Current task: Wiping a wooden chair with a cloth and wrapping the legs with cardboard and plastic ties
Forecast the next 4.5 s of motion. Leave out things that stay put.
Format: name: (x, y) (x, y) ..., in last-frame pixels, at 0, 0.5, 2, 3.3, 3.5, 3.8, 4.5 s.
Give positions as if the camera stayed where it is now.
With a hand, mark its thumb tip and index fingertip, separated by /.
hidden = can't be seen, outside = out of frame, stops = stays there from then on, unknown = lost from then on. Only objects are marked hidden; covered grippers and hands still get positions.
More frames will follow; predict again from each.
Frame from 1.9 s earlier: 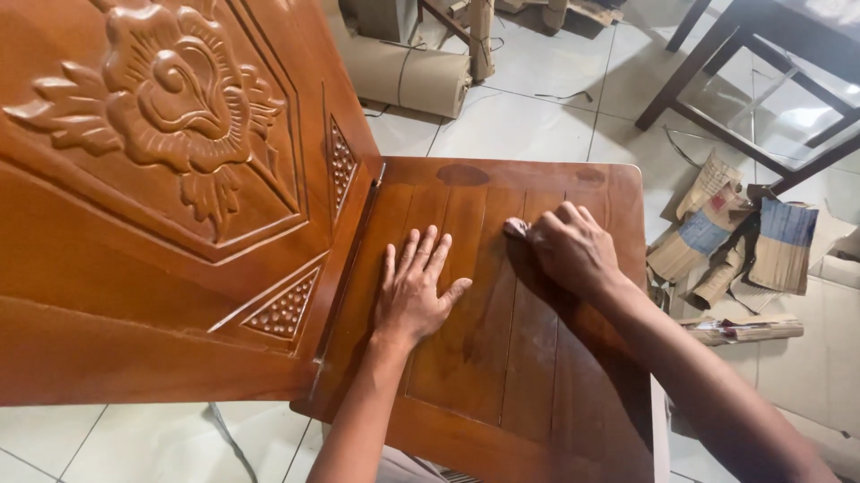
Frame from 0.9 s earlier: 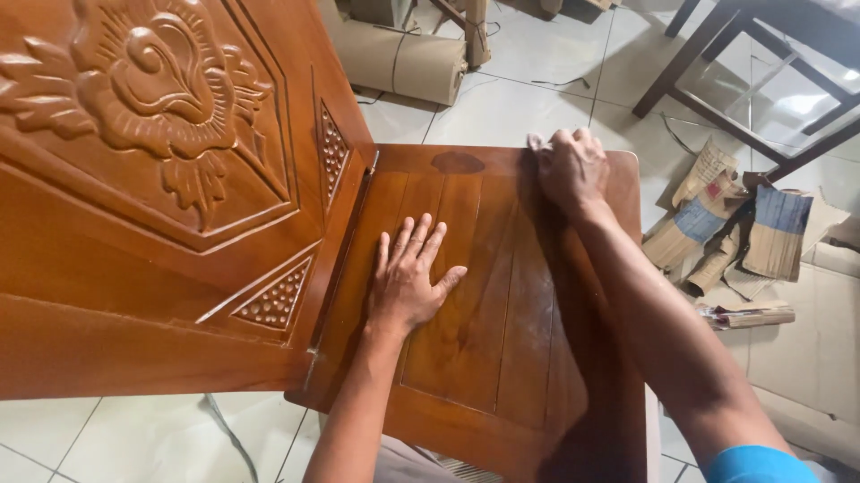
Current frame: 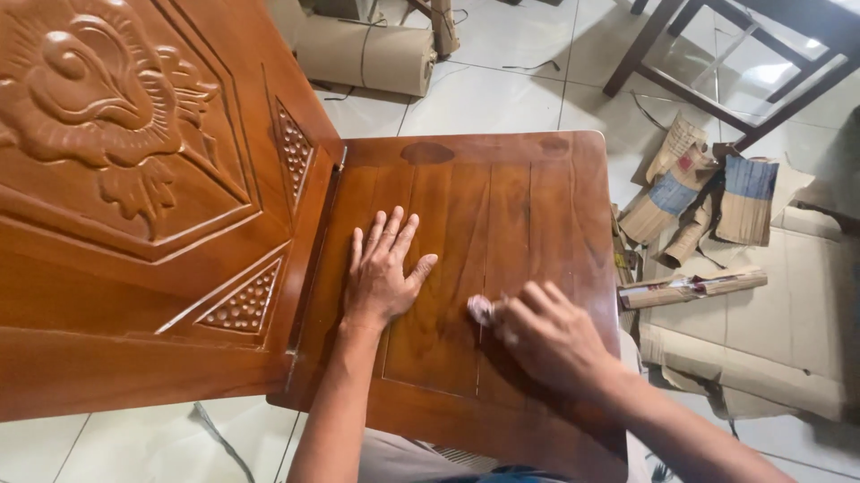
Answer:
carved wooden chair: (450, 275) (450, 275) (450, 275) (450, 275) (450, 275) (444, 288) (457, 292)
patterned wiping cloth: (484, 311) (544, 260) (552, 347) (559, 367) (534, 402) (539, 402) (688, 387)
left hand: (434, 259)/(414, 217) (430, 274)/(419, 239) (524, 423)/(518, 380) (547, 467)/(521, 387) (558, 474)/(543, 408) (584, 470)/(574, 434) (599, 473)/(593, 452)
right hand: (506, 325)/(503, 309) (560, 275)/(574, 273) (572, 375)/(567, 353) (589, 416)/(588, 403) (581, 463)/(578, 458) (592, 470)/(592, 462) (738, 451)/(747, 430)

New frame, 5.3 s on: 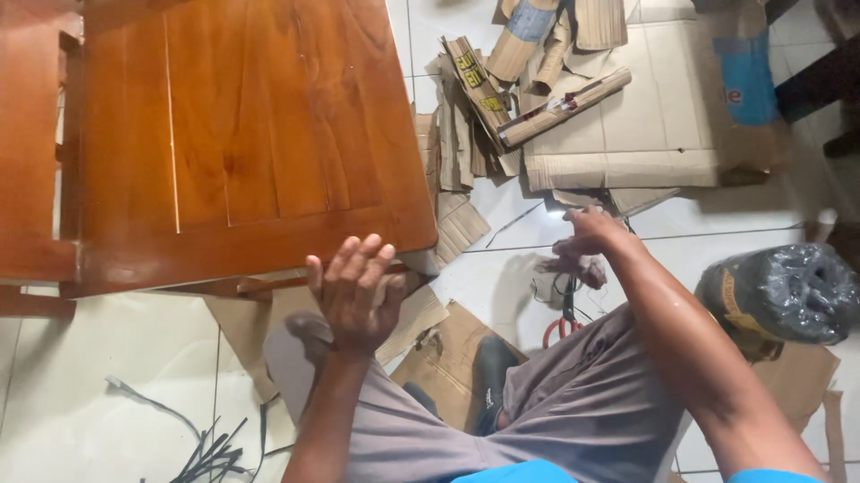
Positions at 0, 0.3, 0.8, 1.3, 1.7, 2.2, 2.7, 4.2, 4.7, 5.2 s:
carved wooden chair: (228, 134) (222, 143) (213, 160) (203, 174) (218, 202) (205, 201) stops
corrugated cardboard strip: (414, 319) (414, 319) (414, 319) (414, 319) (414, 319) (382, 346) (383, 297) (383, 242) (386, 243) (384, 255)
left hand: (405, 278)/(391, 250) (220, 267)/(137, 303) (186, 265)/(87, 301) (163, 254)/(133, 271) (152, 292)/(167, 289) (303, 323)/(295, 313) (245, 353)/(234, 342) (409, 260)/(355, 247) (419, 251)/(372, 237) (420, 255)/(385, 241)
right hand: (558, 247)/(561, 220) (446, 194)/(434, 170) (414, 213)/(409, 183) (403, 187)/(380, 196) (398, 228)/(392, 227) (411, 381)/(390, 355) (428, 281)/(425, 280) (400, 273)/(403, 233) (400, 277)/(403, 264) (483, 260)/(493, 242)

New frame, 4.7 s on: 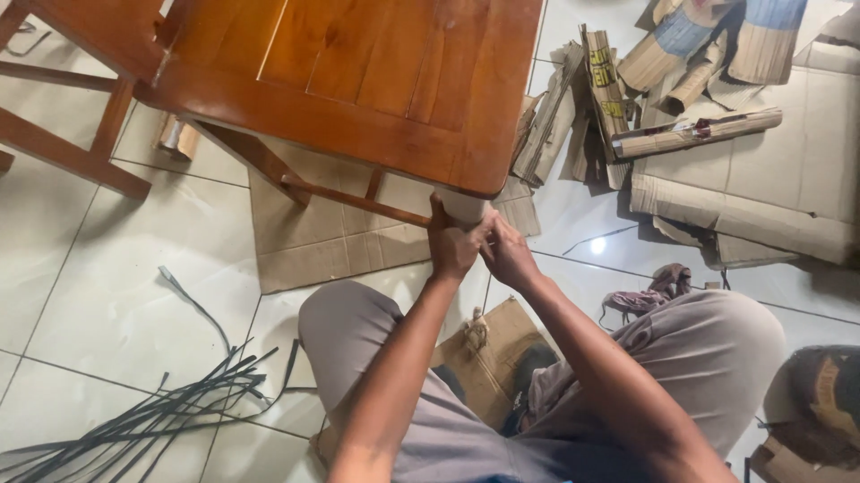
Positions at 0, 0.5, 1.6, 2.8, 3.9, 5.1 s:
corrugated cardboard strip: (464, 208) (457, 220) (463, 212) (467, 215) (461, 220) (493, 219)
short black plastic tie: (598, 237) (599, 236) (534, 277) hidden (540, 285) (540, 285)
left hand: (501, 216)/(459, 189) (498, 224)/(468, 199) (502, 218)/(465, 193) (502, 234)/(444, 196) (380, 323)/(354, 297) outside
right hand: (473, 238)/(480, 226) (549, 260)/(564, 248) (556, 318)/(553, 313) (475, 259)/(489, 233) (427, 371)/(445, 352) (443, 366)/(448, 339)

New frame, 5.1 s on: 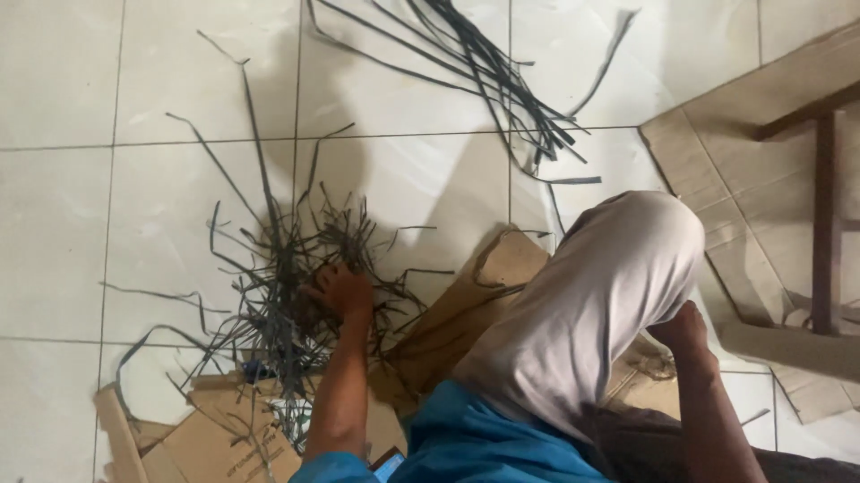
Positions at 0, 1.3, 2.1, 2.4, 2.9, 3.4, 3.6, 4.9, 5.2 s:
corrugated cardboard strip: (793, 349) (793, 349) (793, 349) (793, 349) (793, 349) (793, 349) outside outside outside
small bunch of black plastic ties: (344, 248) (605, 181) (731, 171) (731, 171) (731, 171) (731, 171) (731, 171) hidden hidden
black plastic tie: hidden hidden (751, 160) outside outside outside outside outside outside
left hand: (363, 269)/(341, 266) (582, 198)/(579, 171) (746, 175)/(745, 177) outside outside outside outside outside outside
right hand: (625, 322)/(649, 316) (686, 343)/(684, 341) (784, 333)/(766, 322) outside outside outside outside outside outside

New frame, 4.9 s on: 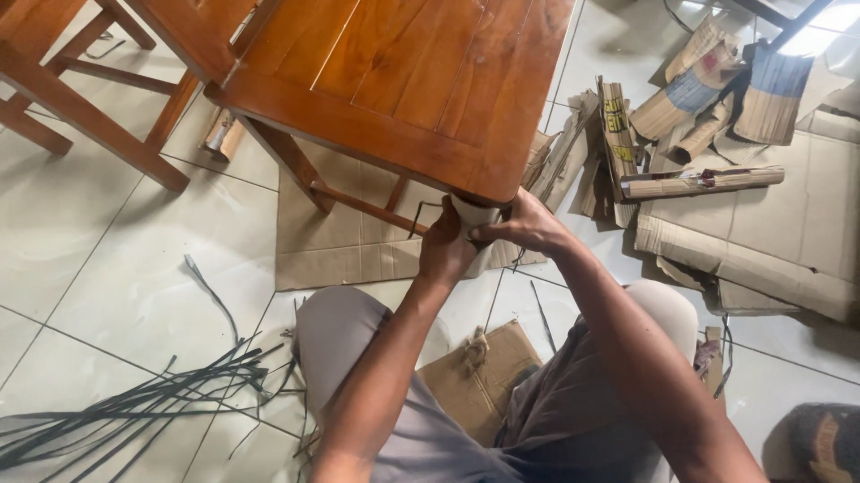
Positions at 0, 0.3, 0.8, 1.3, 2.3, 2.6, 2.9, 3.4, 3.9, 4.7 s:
black plastic tie: (437, 209) (445, 221) (439, 225) (464, 236) (480, 249) (480, 256) (481, 256) (468, 249) stops
left hand: (484, 234)/(451, 196) (497, 223)/(465, 207) (454, 222)/(450, 218) (468, 243)/(475, 257) (490, 249)/(489, 253) (491, 254)/(493, 260) (488, 257)/(488, 259) (479, 266)/(482, 268) (464, 260)/(464, 264) (459, 263)/(466, 257)
right hand: (462, 235)/(474, 199) (463, 237)/(477, 198) (467, 233)/(480, 201) (465, 231)/(495, 207) (494, 261)/(492, 255) (486, 277)/(483, 277) (495, 271)/(491, 269) (473, 247)/(476, 248) (483, 255)/(479, 252) (480, 254)/(474, 253)

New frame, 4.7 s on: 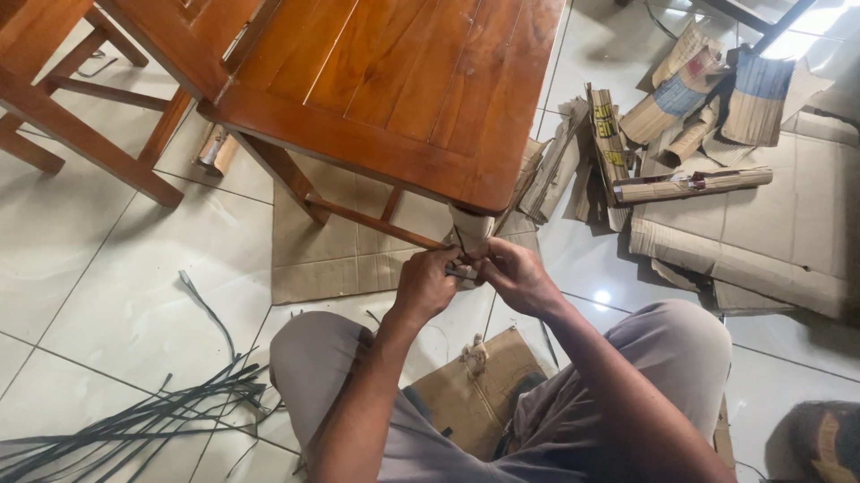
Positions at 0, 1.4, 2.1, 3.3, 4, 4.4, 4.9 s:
black plastic tie: (466, 259) (469, 250) (472, 254) (490, 229) (485, 237) stops
left hand: (456, 272)/(463, 265) (445, 233)/(469, 248) (470, 262)/(474, 257) (462, 237)/(475, 246) (467, 232)/(471, 251) (462, 237)/(464, 254) (478, 245)/(458, 240)
right hand: (477, 263)/(471, 262) (478, 251)/(477, 260) (479, 258)/(481, 262) (529, 212)/(527, 223) (522, 183)/(513, 203) (515, 177)/(501, 187) (522, 190)/(521, 196)

